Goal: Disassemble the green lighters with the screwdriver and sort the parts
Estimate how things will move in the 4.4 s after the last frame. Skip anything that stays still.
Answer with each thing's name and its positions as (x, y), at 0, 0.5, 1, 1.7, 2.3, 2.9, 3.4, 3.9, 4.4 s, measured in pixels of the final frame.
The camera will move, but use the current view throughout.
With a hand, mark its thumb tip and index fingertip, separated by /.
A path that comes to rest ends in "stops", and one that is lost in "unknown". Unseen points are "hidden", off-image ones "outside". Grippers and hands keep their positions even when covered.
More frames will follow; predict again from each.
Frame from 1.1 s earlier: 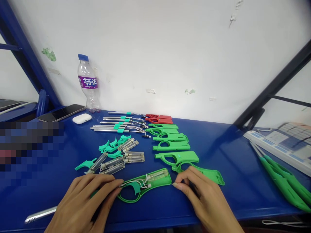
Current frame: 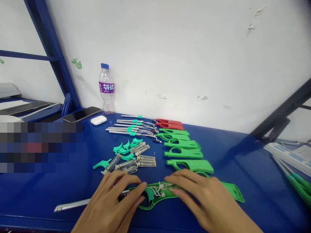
green lighter casing half (base): (160, 195) (163, 198) (158, 199) (158, 197) (169, 199) (170, 200) (169, 198) (175, 201) (174, 202)
teal plastic trigger: (149, 194) (150, 195) (131, 171) (101, 154) stops
metal nozzle tube with teal collar and wires: (86, 203) (94, 194) (118, 194) (118, 194) (112, 194) stops
clear lighter fuel tank: (168, 186) (169, 191) (170, 191) (169, 189) (174, 186) (178, 186) stops
left hand: (132, 191)/(146, 185) (137, 187)/(144, 190) (120, 167)/(121, 169) (134, 170)/(141, 164) (154, 183)/(168, 187) (150, 183)/(169, 188) (145, 185)/(167, 188) (162, 186)/(171, 185) (157, 184)/(168, 192)
right hand: (176, 189)/(164, 182) (178, 196)/(168, 188) (177, 196)/(168, 190) (177, 192)/(169, 187) (183, 191)/(172, 182) (193, 191)/(168, 181) (192, 191)/(168, 180) (197, 189)/(175, 178) (192, 193)/(172, 183)

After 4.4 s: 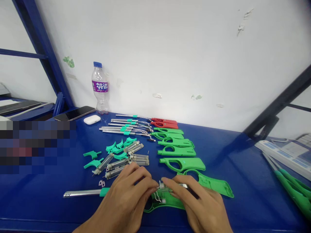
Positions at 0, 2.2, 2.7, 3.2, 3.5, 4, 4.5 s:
green lighter casing half (base): (164, 200) (155, 194) stops
metal nozzle tube with teal collar and wires: (99, 192) hidden (122, 149) (128, 132) (129, 135) (130, 137) (113, 135)
clear lighter fuel tank: (171, 186) (168, 183) (163, 182) stops
right hand: (182, 191)/(164, 181) (173, 188)/(164, 182) stops

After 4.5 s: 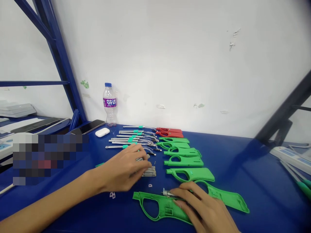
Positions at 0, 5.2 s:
clear lighter fuel tank: (173, 194) (166, 194)
left hand: (146, 170)/(151, 172) (140, 218)/(164, 200)

